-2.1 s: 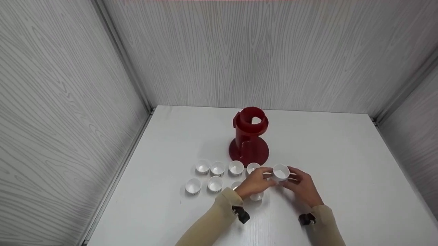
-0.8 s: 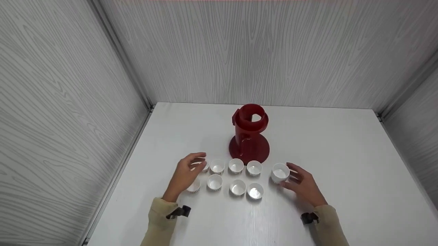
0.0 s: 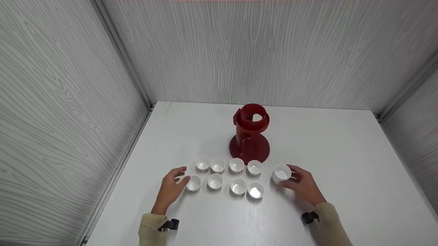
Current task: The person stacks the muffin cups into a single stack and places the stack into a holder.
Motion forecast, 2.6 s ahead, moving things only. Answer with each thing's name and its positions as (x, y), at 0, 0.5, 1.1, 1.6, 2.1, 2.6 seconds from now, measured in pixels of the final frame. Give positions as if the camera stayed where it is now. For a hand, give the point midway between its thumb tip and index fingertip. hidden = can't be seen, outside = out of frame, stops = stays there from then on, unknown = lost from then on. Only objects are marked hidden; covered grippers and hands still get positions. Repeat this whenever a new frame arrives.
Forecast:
white muffin cup: (194, 183) (193, 183) (194, 184) (201, 182) (221, 169) (244, 160)
left hand: (186, 168) (191, 178) (193, 180) (202, 177) (222, 166) (244, 157)

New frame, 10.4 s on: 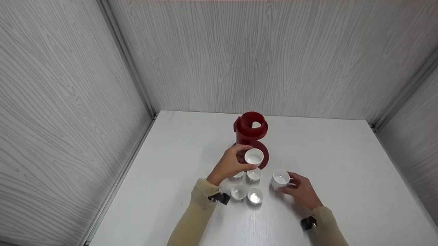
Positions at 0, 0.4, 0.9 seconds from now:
white muffin cup: (254, 157) (269, 160) (278, 167)
left hand: (252, 154) (266, 157) (277, 165)

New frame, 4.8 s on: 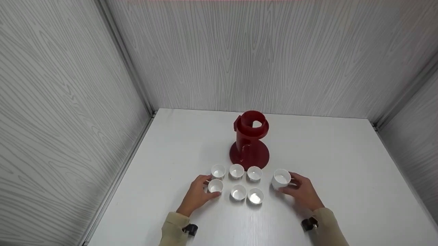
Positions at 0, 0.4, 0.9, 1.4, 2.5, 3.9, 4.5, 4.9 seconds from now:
white muffin cup: (216, 187) (216, 187) (217, 187) (221, 185) (242, 170) (272, 169) (283, 174) (283, 175)
left hand: (214, 181) (215, 184) (216, 184) (220, 181) (241, 166) (271, 166) (282, 171) (282, 173)

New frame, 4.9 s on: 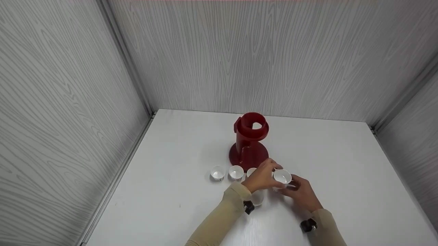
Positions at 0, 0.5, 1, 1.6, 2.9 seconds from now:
left hand: (281, 174) (280, 175) (275, 171) (233, 156) (216, 168)

